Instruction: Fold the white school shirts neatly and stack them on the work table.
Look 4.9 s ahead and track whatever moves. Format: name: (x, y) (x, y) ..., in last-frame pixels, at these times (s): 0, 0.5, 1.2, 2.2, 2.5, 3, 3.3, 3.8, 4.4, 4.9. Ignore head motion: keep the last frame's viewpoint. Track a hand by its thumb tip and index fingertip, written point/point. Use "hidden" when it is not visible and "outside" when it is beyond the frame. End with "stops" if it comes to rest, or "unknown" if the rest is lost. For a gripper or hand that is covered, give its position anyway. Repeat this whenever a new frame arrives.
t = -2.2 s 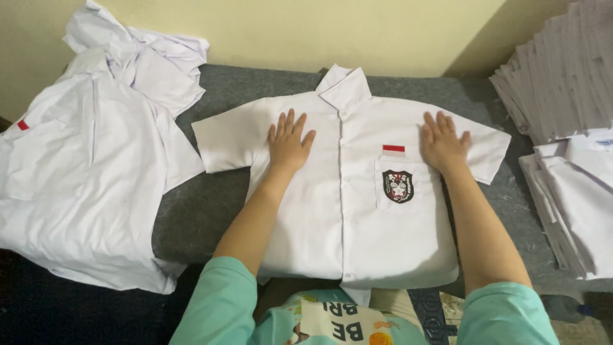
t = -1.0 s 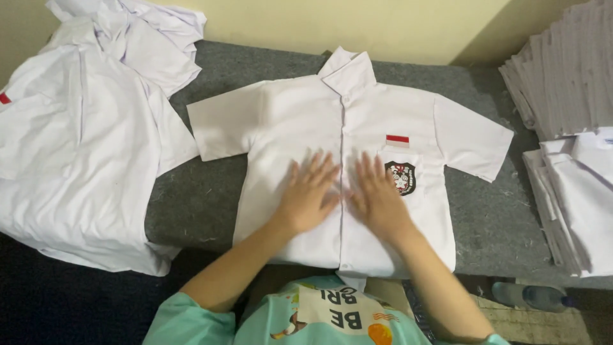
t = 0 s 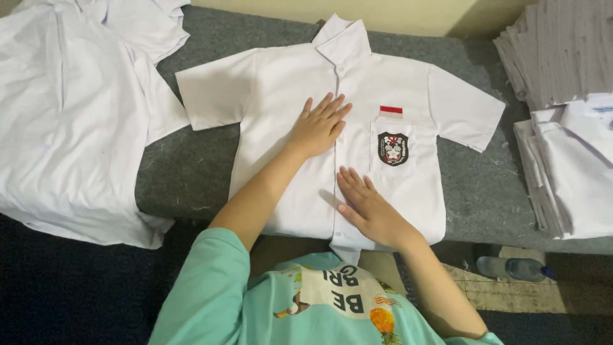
left hand: (343, 124)/(350, 107) (357, 171)/(344, 141) (331, 161)/(312, 135) (317, 97)/(310, 78) (339, 101)/(332, 80) (350, 94)/(350, 60) (376, 87)/(373, 73) (365, 75)/(356, 58) (378, 82)/(368, 65) (312, 81)/(301, 63)
right hand: (336, 209)/(334, 177) (382, 167)/(395, 151) (372, 159)/(390, 143) (377, 102)/(385, 86) (350, 102)/(362, 78) (351, 91)/(358, 72) (365, 88)/(373, 71) (416, 81)/(433, 75) (449, 102)/(465, 96) (351, 84)/(368, 63)

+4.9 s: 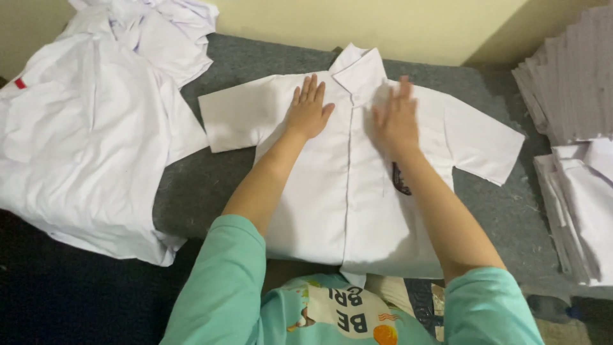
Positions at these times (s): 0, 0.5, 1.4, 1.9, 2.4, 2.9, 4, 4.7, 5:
white school shirt with pocket badge: (349, 171) (349, 171) (349, 171) (349, 171) (349, 171) (349, 171) (349, 146) (344, 150) (344, 148)
left hand: (333, 103)/(322, 85) (253, 103)/(249, 91) (271, 107)/(269, 88) (237, 113)/(229, 97) (316, 96)/(301, 75) (338, 89)/(338, 80) (349, 93)/(349, 75) (346, 94)/(350, 83) (349, 88)/(351, 81)
right hand: (373, 108)/(391, 87) (312, 104)/(320, 87) (308, 101)/(316, 85) (268, 114)/(269, 97) (343, 101)/(355, 72) (357, 103)/(348, 71) (364, 79)/(379, 74) (360, 83)/(375, 60) (367, 71)/(368, 72)

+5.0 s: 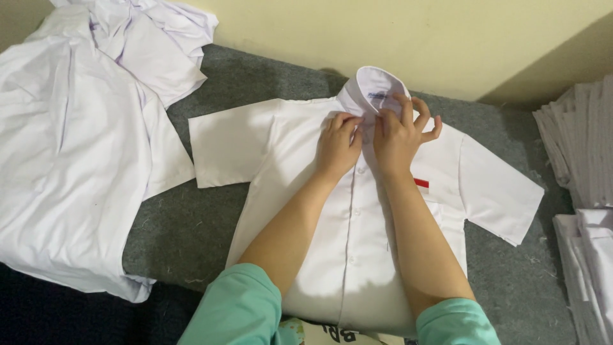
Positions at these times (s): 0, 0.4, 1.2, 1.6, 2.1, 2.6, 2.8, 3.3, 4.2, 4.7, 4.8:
white school shirt with pocket badge: (351, 212) (360, 214) (362, 214) (362, 212) (361, 212) (364, 213) (362, 212) (360, 211) (365, 213) (372, 212) (373, 213)
left hand: (359, 130)/(361, 122) (361, 119)/(358, 114) (353, 110)/(349, 80) (346, 109)/(353, 89) (343, 109)/(346, 97) (367, 105)/(370, 103) (373, 106)/(365, 103) (355, 113)/(344, 100) (402, 132)/(403, 126) (402, 113)/(395, 115) (393, 107)/(381, 105)
right hand: (381, 115)/(382, 117) (362, 131)/(361, 137) (363, 133)/(370, 139) (359, 129)/(363, 129) (373, 118)/(383, 112) (386, 109)/(395, 113) (386, 106)/(396, 119) (381, 115)/(389, 112) (424, 98)/(425, 106) (426, 124)/(419, 126) (420, 134)/(408, 134)

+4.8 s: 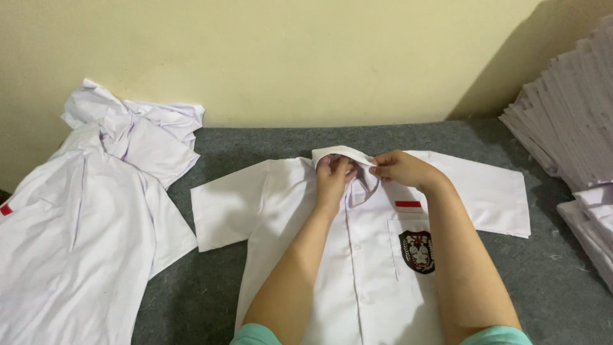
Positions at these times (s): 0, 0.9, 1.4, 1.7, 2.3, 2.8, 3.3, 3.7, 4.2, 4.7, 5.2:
left hand: (348, 154)/(340, 154) (346, 148)/(344, 144) (370, 168)/(359, 158) (367, 171)/(360, 162) (381, 170)/(369, 180) (340, 145)/(349, 159) (318, 145)/(319, 144) (318, 148)/(317, 142) (322, 155)/(319, 145) (322, 150)/(317, 150) (323, 151)/(319, 155)
right hand: (372, 171)/(365, 173) (371, 179)/(380, 179) (371, 147)/(368, 149) (379, 140)/(374, 142) (370, 141)/(366, 144) (369, 137)/(377, 136) (370, 143)/(373, 142) (374, 146)/(376, 145) (355, 161)/(357, 158) (348, 161)/(347, 157) (354, 153)/(353, 150)

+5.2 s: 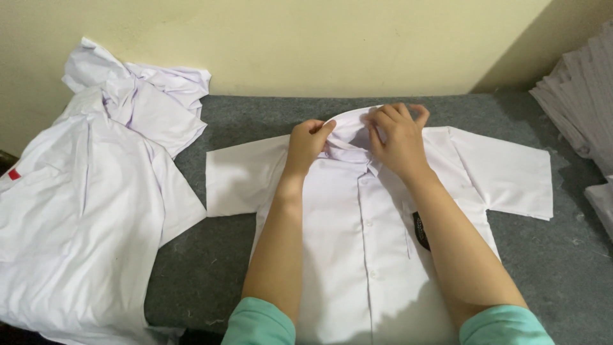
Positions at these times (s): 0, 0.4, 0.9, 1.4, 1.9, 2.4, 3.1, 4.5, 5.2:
left hand: (334, 125)/(330, 129) (325, 121)/(324, 126) (321, 117)/(323, 121) (323, 109)/(327, 113) (326, 106)/(325, 109) (343, 134)/(338, 109) (326, 119)/(324, 116) (334, 126)/(331, 119) (376, 122)/(367, 148)
right hand: (368, 128)/(367, 125) (352, 149)/(351, 144) (345, 157)/(351, 144) (345, 145)/(355, 141) (364, 139)/(371, 124) (381, 114)/(392, 115) (381, 123)/(385, 121) (379, 120)/(380, 106) (374, 142)/(381, 141)

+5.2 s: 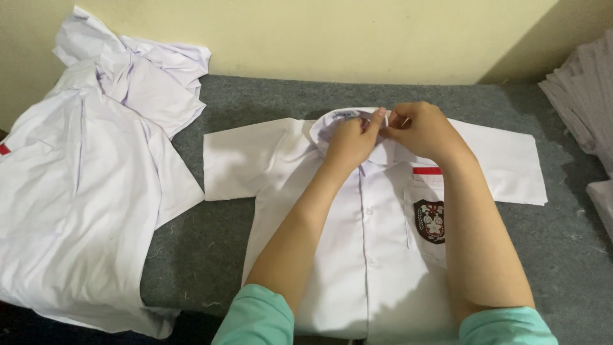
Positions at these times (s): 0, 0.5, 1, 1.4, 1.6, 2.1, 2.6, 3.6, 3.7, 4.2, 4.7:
left hand: (387, 112)/(374, 139) (393, 120)/(368, 112) (389, 132)/(375, 104) (387, 118)/(373, 104) (379, 117)/(375, 106) (331, 100)/(336, 80) (342, 113)/(333, 116) (331, 115)/(354, 120) (334, 125)/(351, 122) (330, 122)/(341, 127) (338, 119)/(337, 118)
right hand: (382, 134)/(390, 133) (388, 121)/(385, 132) (392, 119)/(390, 122) (395, 113)/(397, 112) (384, 133)/(388, 134) (393, 128)/(404, 126) (343, 150)/(350, 154) (346, 144)/(355, 145) (349, 145)/(357, 146) (346, 143)/(349, 143) (351, 137)/(357, 139)

